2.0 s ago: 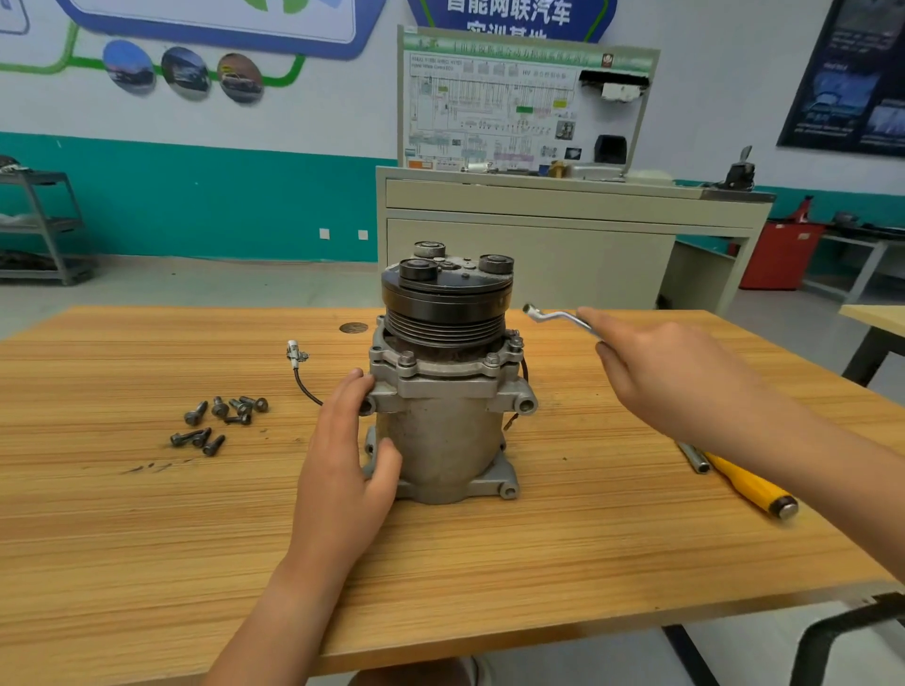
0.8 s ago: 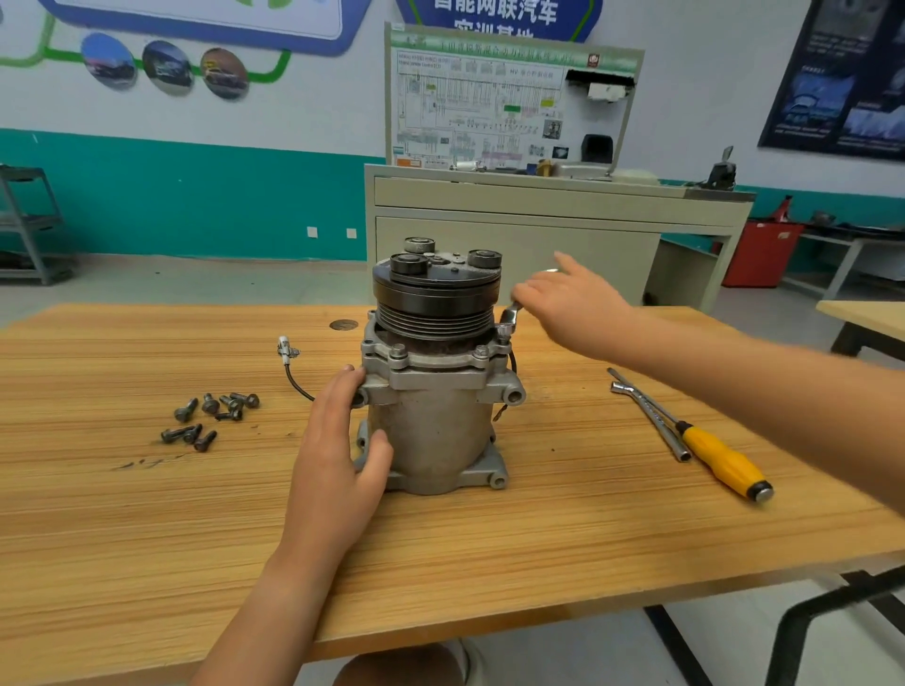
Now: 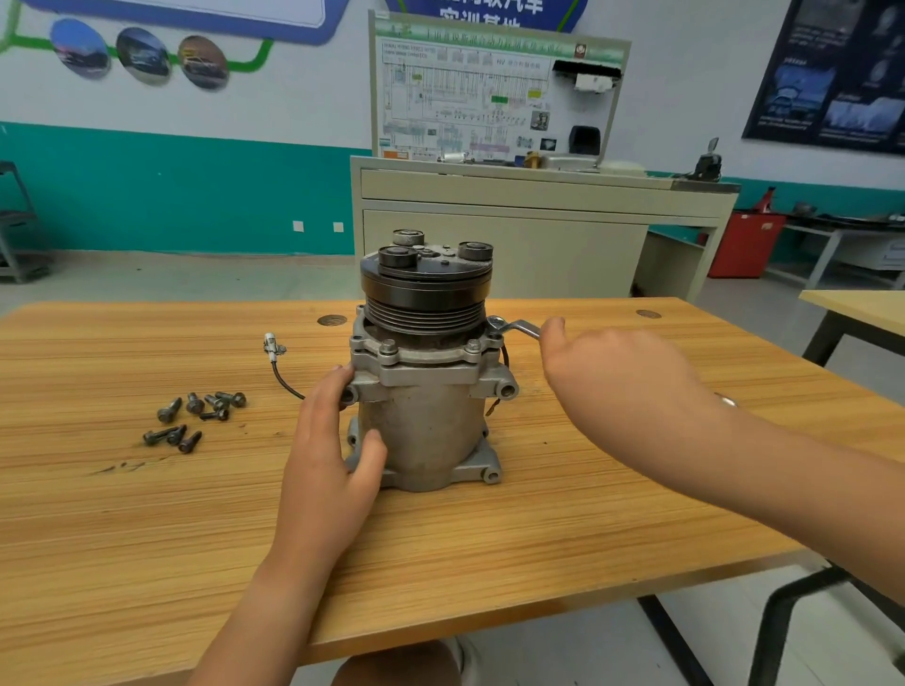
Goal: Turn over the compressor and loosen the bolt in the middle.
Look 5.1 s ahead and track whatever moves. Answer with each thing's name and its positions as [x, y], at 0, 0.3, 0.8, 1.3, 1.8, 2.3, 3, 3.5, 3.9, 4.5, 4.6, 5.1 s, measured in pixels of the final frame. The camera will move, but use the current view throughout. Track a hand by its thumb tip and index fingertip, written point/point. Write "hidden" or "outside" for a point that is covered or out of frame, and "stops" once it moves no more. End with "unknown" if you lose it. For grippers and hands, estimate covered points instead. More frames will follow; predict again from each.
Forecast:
metal compressor with black pulley: [426, 366] [424, 366] [426, 366] [427, 367] [426, 367] [426, 367] [426, 367] [426, 367] [446, 359] [429, 365] stops
silver offset ring wrench: [601, 356] [600, 329] [616, 332] [505, 290] [590, 347] [614, 324] [592, 296] [602, 346] [583, 352] [545, 419] [543, 420] [545, 406]
short dark bolt: [495, 330] [495, 330] [495, 330] [495, 330] [495, 330] [495, 330] [495, 330] [495, 330] [495, 330] [510, 283] [480, 187] [140, 469]
left hand: [373, 429]/[354, 362] [377, 428]/[358, 361] [377, 430]/[360, 362] [375, 429]/[359, 363] [373, 432]/[358, 364] [374, 431]/[358, 365] [373, 432]/[358, 364] [374, 431]/[360, 362] [464, 314]/[478, 290] [526, 260]/[534, 259] [487, 188]/[492, 172] [138, 481]/[141, 471]
right hand: [586, 350]/[545, 297] [580, 332]/[539, 307] [572, 332]/[525, 284] [517, 290]/[490, 282] [586, 340]/[543, 307] [576, 320]/[539, 284] [582, 303]/[573, 295] [588, 340]/[538, 292] [554, 329]/[544, 340] [512, 372]/[508, 387] stops

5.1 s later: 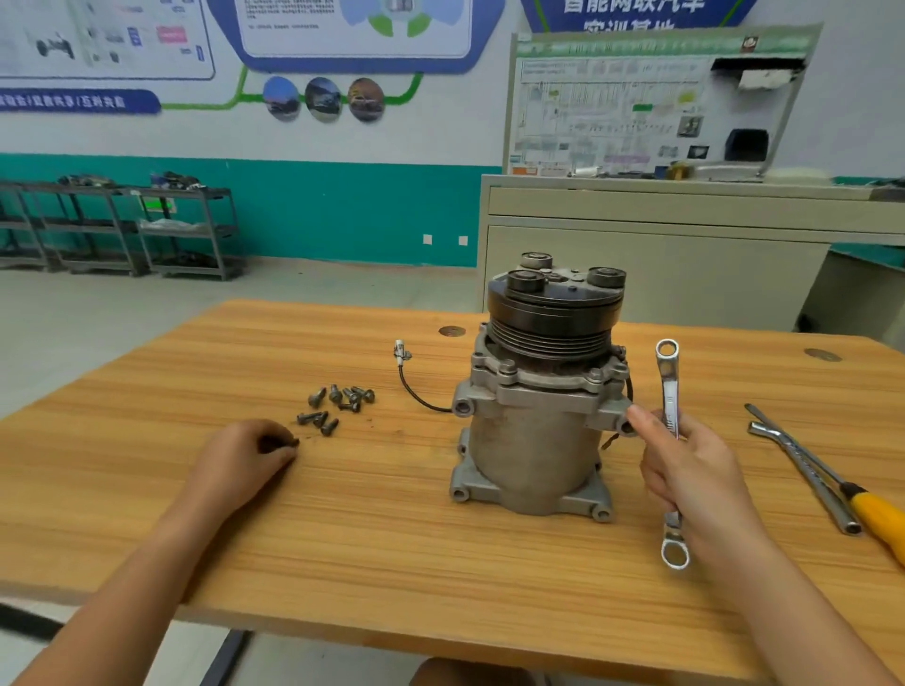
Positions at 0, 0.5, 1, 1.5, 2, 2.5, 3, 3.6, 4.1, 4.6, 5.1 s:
silver offset ring wrench: [672, 450] [704, 421] [754, 414] [763, 393] [651, 320] [766, 398] [739, 345] [744, 367] [752, 382] [708, 278] [758, 400]
short dark bolt: [293, 443] [303, 438] [316, 431] stops
left hand: [290, 453]/[293, 444] [410, 410]/[378, 352] [542, 427]/[484, 352] [527, 398]/[500, 352] [513, 399]/[489, 348] [513, 398]/[490, 347] [514, 399]/[488, 348] [514, 399]/[481, 345] stops
right hand: [631, 409]/[628, 421] [660, 375]/[652, 393] [687, 384]/[660, 332] [697, 383]/[648, 317] [673, 329]/[649, 323] [729, 387]/[672, 325] [729, 357]/[668, 313] [713, 365]/[672, 315] [696, 377]/[677, 346] [708, 286]/[693, 266] [734, 382]/[695, 362]

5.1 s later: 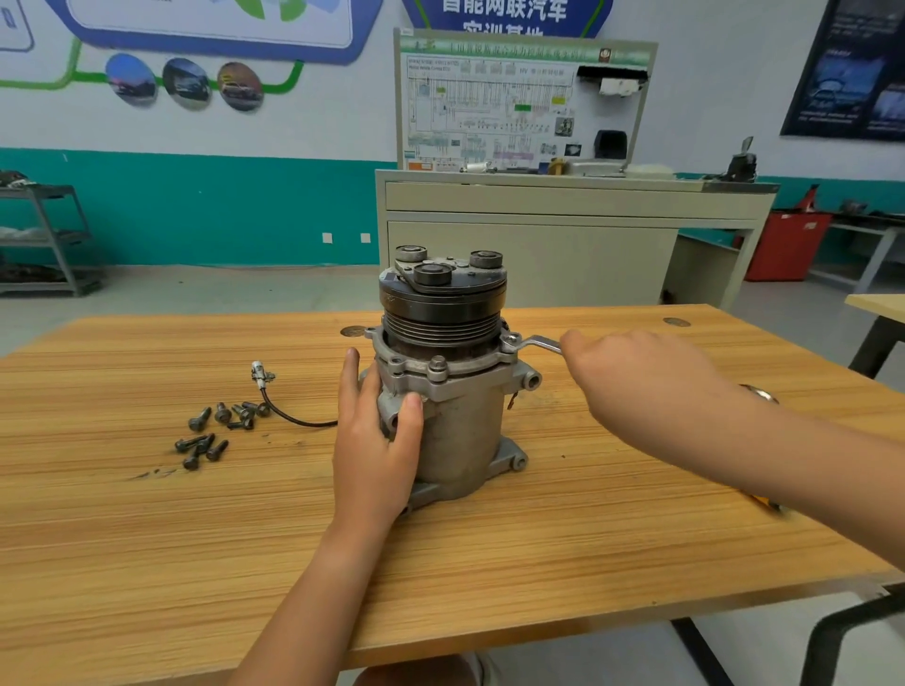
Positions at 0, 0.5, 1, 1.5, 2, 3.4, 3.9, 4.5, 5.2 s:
silver offset ring wrench: [622, 366] [548, 297] [625, 341] [627, 354] [520, 300] [598, 316] [619, 309] [620, 363] [532, 292]
left hand: [411, 392]/[376, 346] [411, 391]/[386, 339] [411, 391]/[382, 345] [410, 391]/[379, 348] [412, 391]/[381, 344] [412, 392]/[378, 345] [410, 390]/[379, 346] [408, 391]/[378, 348] [410, 394]/[353, 349]
right hand: [602, 353]/[571, 338] [559, 307]/[535, 301] [603, 340]/[580, 316] [599, 349]/[559, 312] [523, 299]/[506, 289] [598, 322]/[550, 295] [619, 330]/[608, 304] [613, 363]/[578, 346] [540, 297]/[510, 289]

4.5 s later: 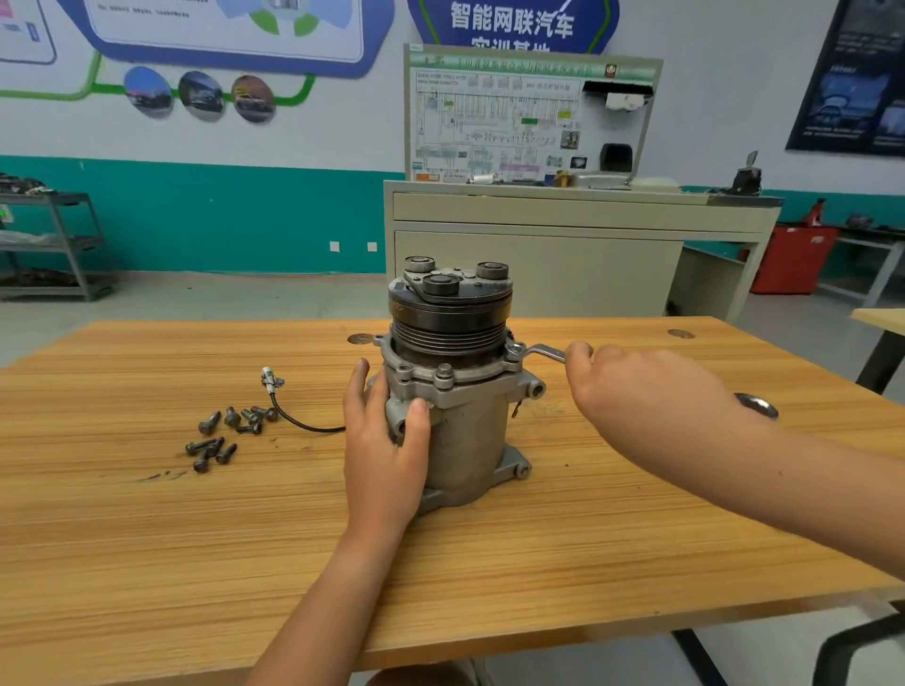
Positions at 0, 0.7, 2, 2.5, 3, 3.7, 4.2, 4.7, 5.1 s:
silver offset ring wrench: [622, 373] [536, 303] [635, 357] [626, 360] [526, 308] [629, 374] [615, 330] [608, 312] [618, 377]
left hand: [414, 398]/[385, 355] [417, 401]/[362, 356] [423, 420]/[380, 368] [422, 421]/[387, 370] [411, 418]/[386, 365] stops
right hand: [616, 373]/[581, 356] [545, 308]/[515, 299] [602, 344]/[599, 348] [571, 366]/[577, 357] [537, 310]/[529, 302] [613, 372]/[581, 329] [601, 339]/[571, 317] [595, 313]/[589, 297] [610, 368]/[576, 337]

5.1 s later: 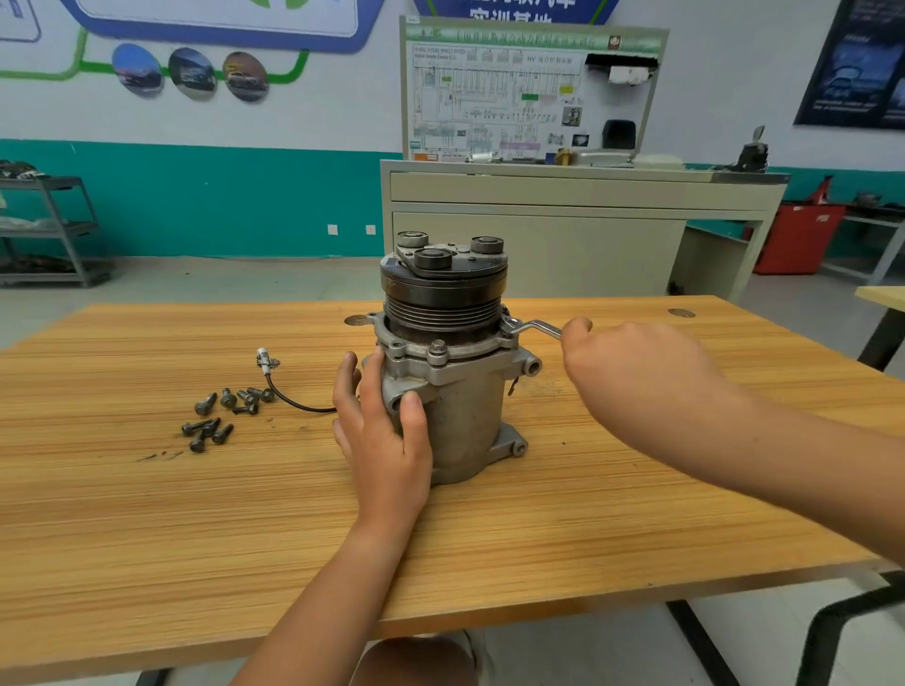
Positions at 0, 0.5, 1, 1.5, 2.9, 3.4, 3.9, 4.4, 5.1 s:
silver offset ring wrench: [615, 352] [619, 341] [594, 295] [597, 312] [601, 295] [621, 353] [617, 341] [544, 289] [634, 334]
right hand: [607, 342]/[572, 312] [610, 332]/[575, 302] [585, 304]/[564, 297] [585, 319]/[564, 278] [585, 315]/[567, 268] [599, 353]/[543, 289] [592, 344]/[537, 297] [558, 287]/[538, 279] [622, 336]/[558, 287]

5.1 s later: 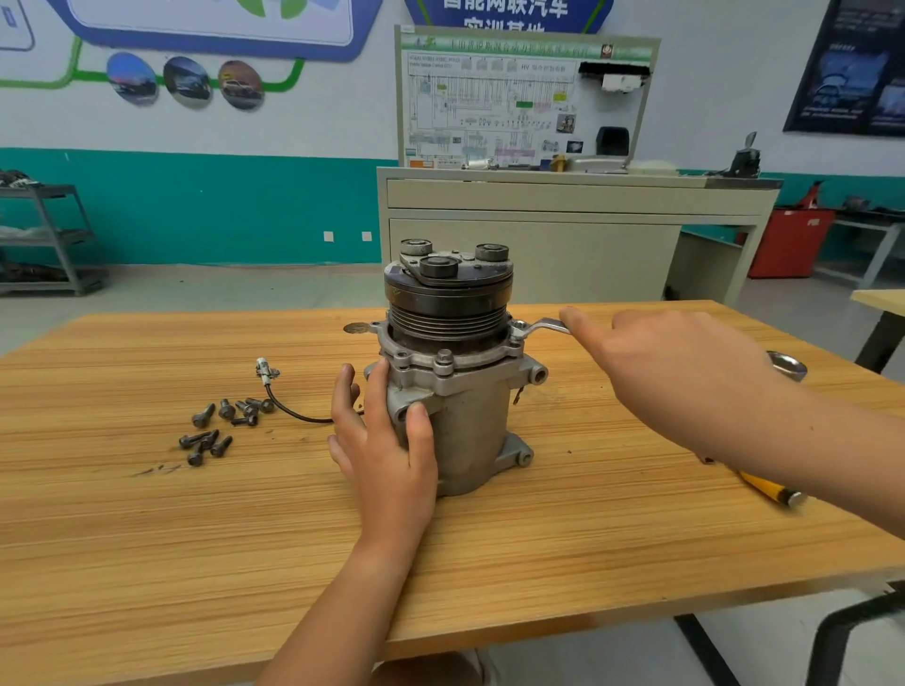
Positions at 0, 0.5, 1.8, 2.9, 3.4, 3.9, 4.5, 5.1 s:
silver offset ring wrench: [643, 342] [638, 342] [626, 356] [616, 360] [622, 357] [636, 345] [520, 295] [625, 354]
right hand: [631, 345]/[565, 295] [612, 346]/[545, 291] [610, 346]/[538, 300] [608, 372]/[576, 328] [619, 353]/[553, 302] [599, 341]/[557, 304] [537, 303]/[515, 291] [613, 344]/[564, 308]

